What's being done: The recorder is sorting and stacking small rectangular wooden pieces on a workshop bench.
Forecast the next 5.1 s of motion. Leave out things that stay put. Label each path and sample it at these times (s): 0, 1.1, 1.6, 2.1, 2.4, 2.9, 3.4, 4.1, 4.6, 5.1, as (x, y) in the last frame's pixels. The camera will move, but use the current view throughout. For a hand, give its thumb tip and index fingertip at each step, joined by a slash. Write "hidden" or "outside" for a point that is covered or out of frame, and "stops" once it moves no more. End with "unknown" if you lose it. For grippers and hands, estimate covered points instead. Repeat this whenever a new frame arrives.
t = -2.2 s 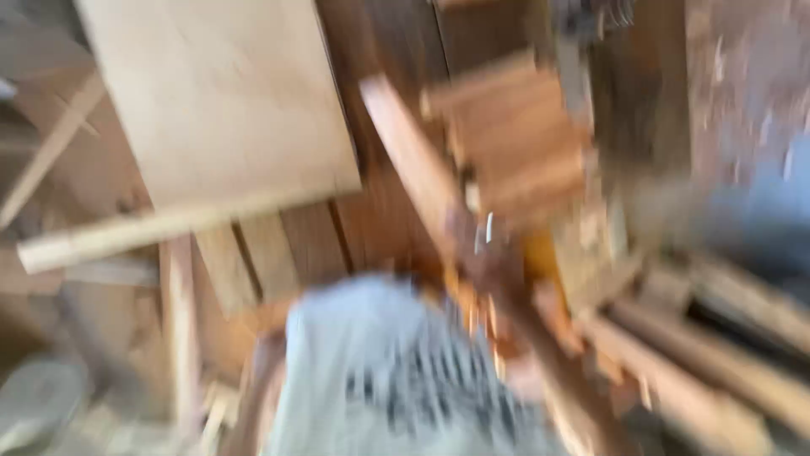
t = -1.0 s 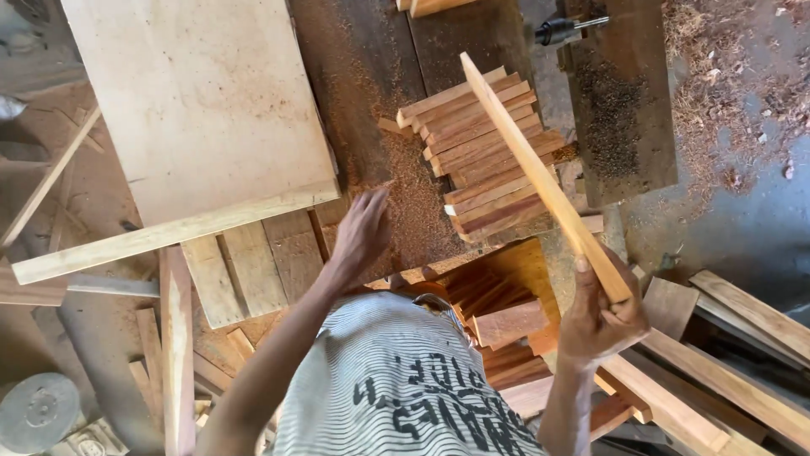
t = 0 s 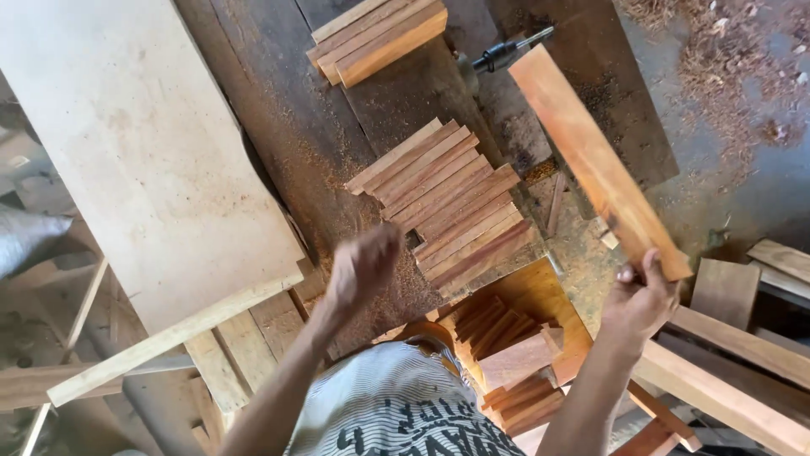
long reddish wooden plank: (599, 162) (92, 299) (108, 190) stops
short rectangular wooden board: (395, 47) (395, 47) (395, 47) (395, 47) (366, 54) (313, 116) (207, 250) (229, 242) (231, 237) (228, 234)
plywood saw sled with wooden fence: (146, 165) (146, 165) (146, 165) (146, 165) (146, 165) (146, 165) (146, 165) (178, 207) (174, 210) (166, 210)
left hand: (392, 238)/(395, 242) (97, 288)/(95, 269) (86, 171)/(65, 160) (295, 13)/outside (333, 81)/(353, 46) (217, 139)/(211, 103) (180, 259)/(186, 240) (210, 260)/(196, 242) (196, 255)/(189, 238) (193, 251)/(189, 238)
right hand: (658, 255)/(666, 250) (353, 272)/(354, 264) (340, 274)/(350, 275) (347, 264)/(355, 269) (344, 260)/(350, 266) (358, 256)/(359, 259) (344, 274)/(347, 274) (230, 292)/(200, 239) (240, 271)/(206, 227) (241, 270)/(207, 223)

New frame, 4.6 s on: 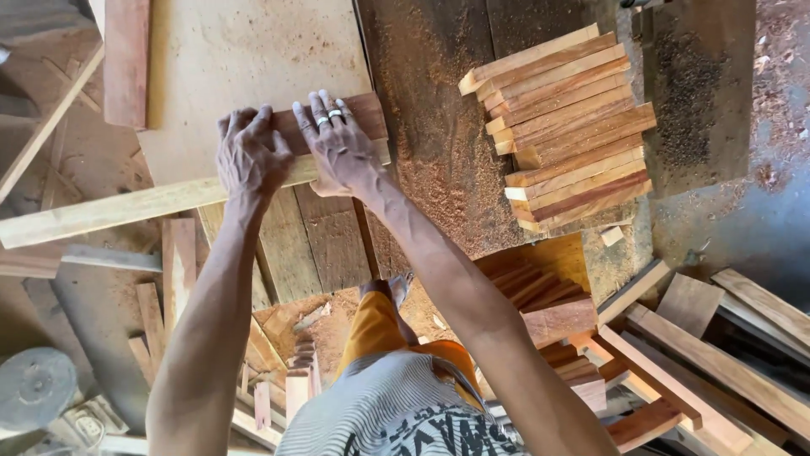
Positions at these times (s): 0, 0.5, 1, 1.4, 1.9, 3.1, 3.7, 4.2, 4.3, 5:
short rectangular wooden board: (314, 127) (310, 121) (300, 121) (299, 120) (300, 116) (135, 84) (281, 135) (302, 115) stops
plywood saw sled with wooden fence: (251, 61) (247, 55) (228, 46) (222, 43) (220, 47) (257, 43) (228, 20) stops
left hand: (274, 136)/(268, 109) (274, 128)/(270, 108) (265, 127)/(261, 107) (265, 124)/(261, 103) (264, 123)/(263, 105) (177, 113)/(175, 118) (272, 141)/(247, 106) (280, 129)/(278, 101) stops
right hand: (322, 176)/(301, 99) (322, 175)/(301, 94) (312, 171)/(294, 93) (310, 170)/(295, 90) (315, 168)/(294, 91) (308, 179)/(306, 159) (307, 187)/(293, 123) (292, 179)/(284, 95) (294, 174)/(284, 96) (289, 182)/(287, 99)

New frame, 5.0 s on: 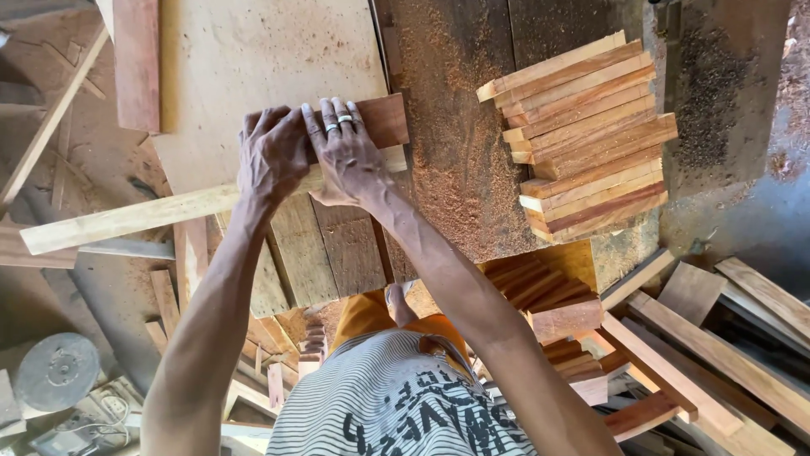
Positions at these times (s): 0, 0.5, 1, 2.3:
plywood saw sled with wooden fence: (259, 66) (259, 66) (259, 66) (270, 47)

